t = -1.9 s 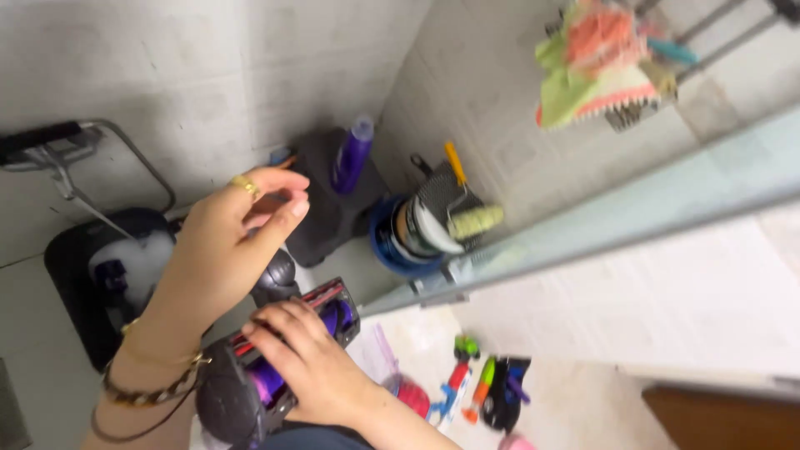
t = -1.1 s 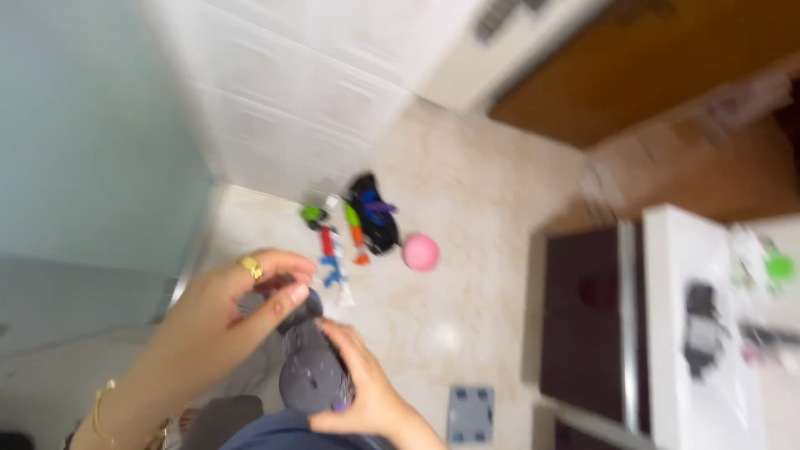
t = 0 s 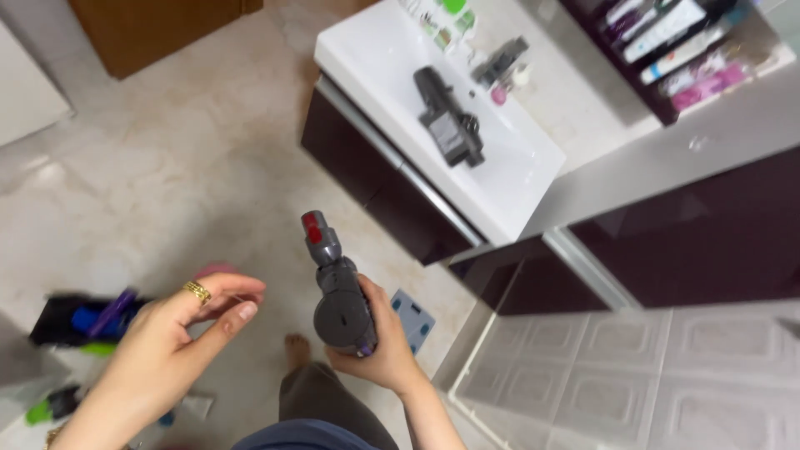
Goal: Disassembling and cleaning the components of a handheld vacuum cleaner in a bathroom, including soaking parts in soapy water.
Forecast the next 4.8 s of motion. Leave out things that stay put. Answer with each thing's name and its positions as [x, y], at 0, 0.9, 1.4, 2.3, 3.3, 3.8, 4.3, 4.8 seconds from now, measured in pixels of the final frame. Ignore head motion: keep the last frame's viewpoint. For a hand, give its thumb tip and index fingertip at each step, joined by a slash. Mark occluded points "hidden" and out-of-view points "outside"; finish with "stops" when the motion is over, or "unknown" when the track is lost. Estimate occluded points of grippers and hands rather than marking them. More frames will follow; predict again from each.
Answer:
grey vacuum cleaner head: [340, 294] outside outside outside outside outside outside outside
round grey end cap: [341, 320] outside outside outside outside outside outside outside
left hand: [249, 314]/[258, 296] outside outside outside outside [523, 10]/[526, 15] [535, 24]/[545, 30] outside
right hand: [329, 352]/[353, 274] [312, 17]/outside outside outside outside outside outside outside

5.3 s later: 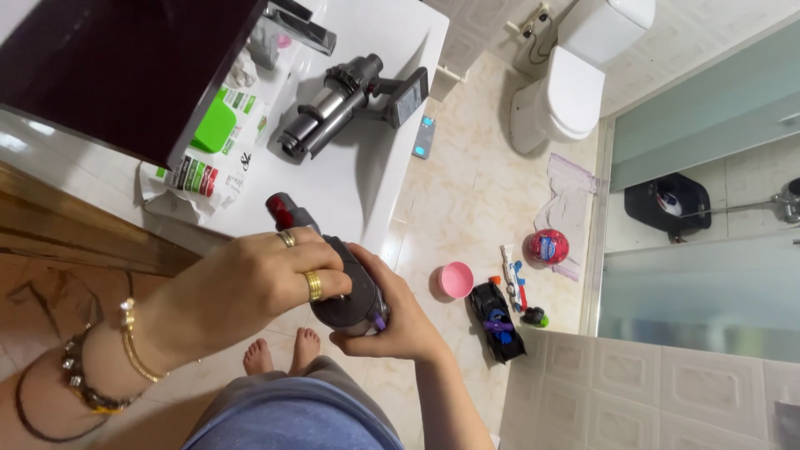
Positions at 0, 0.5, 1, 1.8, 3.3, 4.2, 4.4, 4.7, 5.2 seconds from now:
grey vacuum cleaner head: [344, 281] [351, 303] [356, 302] [336, 305] [360, 350] [349, 322] [351, 303] [380, 263] [339, 231]
round grey end cap: [346, 297] [349, 318] [355, 315] [328, 313] [345, 342] [342, 314] [344, 309] [353, 272] [333, 233]
small flat metal piece: hidden hidden hidden hidden [351, 334] [344, 302] [342, 299] [342, 271] [291, 206]
left hand: [310, 292]/[335, 280] [317, 309]/[335, 297] [321, 310]/[336, 303] [324, 308]/[313, 298] [317, 363]/[330, 332] [343, 310]/[337, 295] [342, 302]/[332, 292] [346, 273]/[331, 275] [297, 209]/[277, 208]
right hand: [340, 342]/[347, 246] [348, 354]/[349, 259] [350, 356]/[349, 259] [336, 353]/[340, 261] [354, 398]/[336, 291] [338, 368]/[349, 267] [340, 350]/[356, 257] [344, 318]/[380, 239] [324, 283]/[359, 200]

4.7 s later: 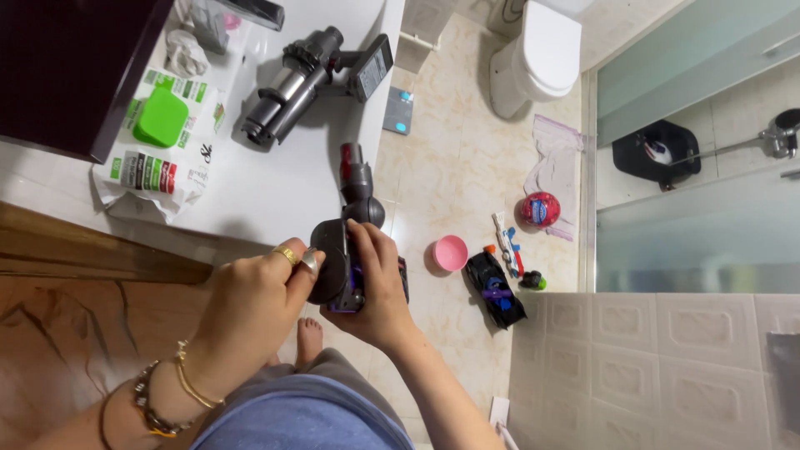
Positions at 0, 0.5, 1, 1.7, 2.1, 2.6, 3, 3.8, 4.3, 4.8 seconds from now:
grey vacuum cleaner head: [356, 247] [307, 219] [281, 217] [304, 218] [435, 241] [590, 218] [627, 169] [703, 107] [757, 90] [774, 107]
round grey end cap: [328, 260] [301, 223] [269, 225] [266, 239] [387, 212] [562, 181] [616, 127] [676, 67] [709, 80] [724, 107]
purple brush roller: hidden hidden hidden hidden [403, 246] [565, 225] [606, 176] [690, 105] [750, 87] [767, 102]
small flat metal piece: [310, 260] [239, 199] [31, 26] outside hidden hidden hidden hidden hidden hidden
left hand: [318, 261]/[304, 266] [251, 201]/[232, 203] [45, 65]/[28, 43] [267, 254]/[254, 177] [394, 245]/[417, 192] [567, 172]/[575, 179] [615, 131]/[607, 142] [683, 53]/[683, 68] [709, 70]/[707, 74] [730, 96]/[714, 105]
right hand: [327, 307]/[352, 223] [299, 274]/[323, 185] [278, 271]/[289, 179] [281, 279]/[312, 192] [400, 281]/[450, 217] [544, 244]/[613, 207] [582, 187]/[652, 164] [671, 110]/[719, 109] [733, 91]/[773, 90] [754, 104]/[786, 108]

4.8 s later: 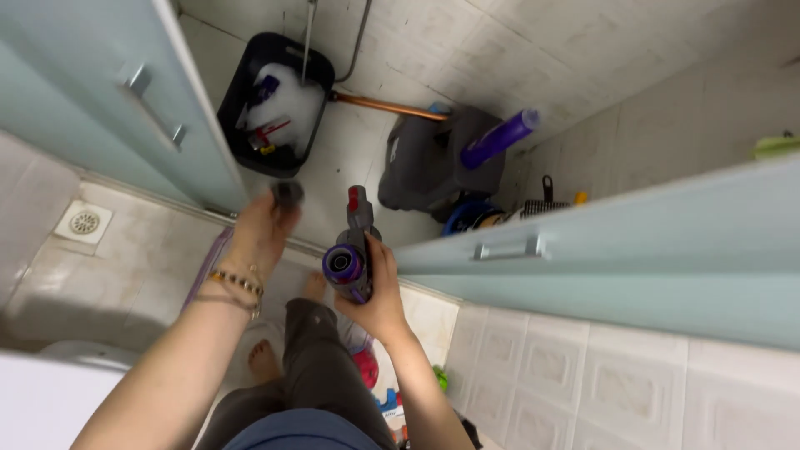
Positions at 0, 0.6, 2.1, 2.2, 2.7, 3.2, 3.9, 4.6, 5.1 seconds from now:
grey vacuum cleaner head: [356, 247] [370, 81] [428, 105] [424, 95] [338, 93] [290, 83] [287, 109] stops
purple brush roller: [342, 264] [348, 138] [326, 40] [320, 39] [276, 65] [257, 98] [261, 117] [269, 113] [333, 81]
pink thread: hidden hidden [275, 40] [271, 41] [254, 88] [242, 121] [249, 138] [255, 136] [298, 104]
left hand: [267, 191]/[273, 197] [362, 151]/[348, 103] [277, 57]/[258, 21] [276, 59]/[255, 26] [263, 95]/[237, 90] [249, 125]/[227, 123] [255, 142]/[237, 141] [261, 139]/[243, 139] [299, 106]/[284, 97]
right hand: [340, 293]/[368, 232] [348, 174]/[373, 118] [386, 172]/[432, 143] [383, 165]/[428, 134] [333, 123]/[355, 111] [286, 94]/[300, 91] [284, 130]/[307, 129] [317, 127]/[327, 122] [350, 88]/[329, 84]

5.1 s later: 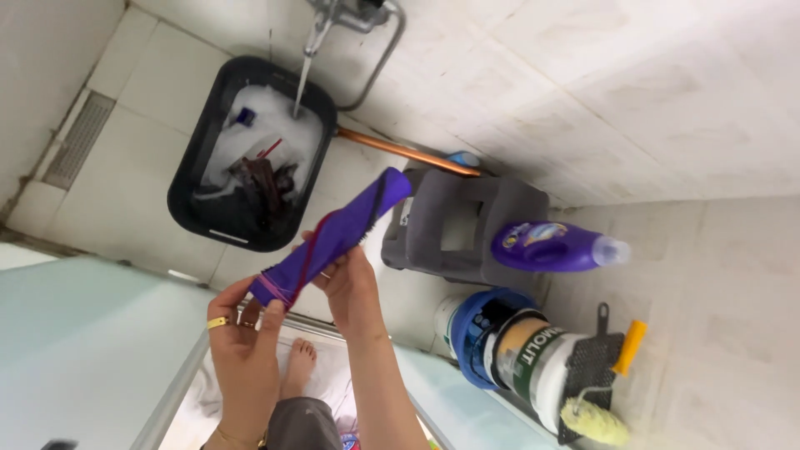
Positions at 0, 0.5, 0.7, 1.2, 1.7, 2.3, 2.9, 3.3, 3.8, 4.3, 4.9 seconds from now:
purple brush roller: [331, 239] [506, 362] [534, 373] [539, 439] outside outside outside outside [604, 445] [591, 446] [567, 417]
pink thread: [272, 288] [358, 366] [408, 413] [429, 408] [464, 378] [441, 400] outside outside outside hidden hidden
left hand: [273, 307]/[249, 283] [363, 437]/[370, 429] [351, 430]/[351, 423] [334, 444]/outside outside outside outside outside outside outside outside
right hand: [359, 243]/[326, 226] [418, 335]/[434, 319] [487, 357]/[488, 343] [537, 394]/[506, 376] [573, 406]/[560, 370] [545, 449]/[557, 408] [574, 433]/[567, 391] [550, 431]/[555, 392] [544, 407]/[549, 372] [518, 415]/[532, 376] [545, 387]/[536, 357]

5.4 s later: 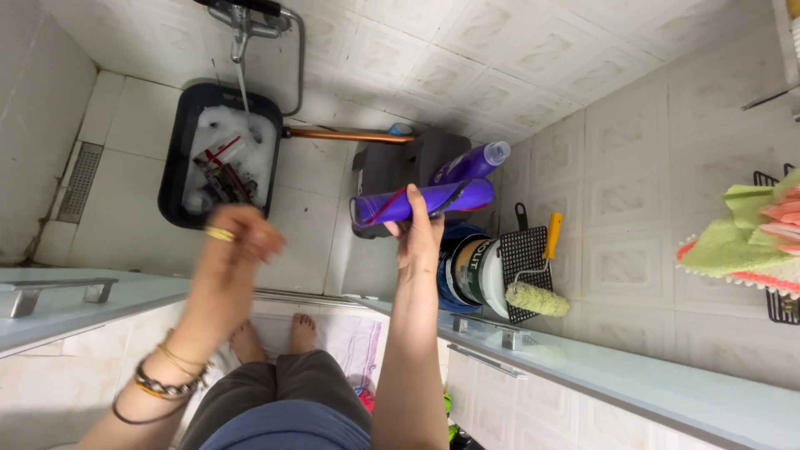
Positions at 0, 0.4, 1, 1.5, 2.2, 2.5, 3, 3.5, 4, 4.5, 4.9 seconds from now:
purple brush roller: [422, 201] [415, 207] [418, 197] [414, 204] [379, 209] [362, 210] [283, 185] [254, 158] [254, 158] hidden hidden
pink thread: hidden hidden hidden hidden hidden hidden [162, 233] [201, 226] [274, 404] outside outside
left hand: [266, 242]/[268, 236] [220, 205]/[217, 200] [318, 221]/[318, 216] [176, 163]/[179, 173] [259, 201]/[255, 208] [264, 200]/[260, 205] [175, 228]/[189, 235] [192, 233]/[207, 236] [329, 270]/[334, 280] outside outside
right hand: [413, 189]/[421, 190] [410, 193]/[414, 193] [394, 186]/[429, 183] [415, 192]/[406, 196] [344, 208]/[369, 180] [338, 205]/[358, 182] [260, 186]/[281, 184] [216, 223]/[197, 222] [306, 317]/[313, 310] outside outside

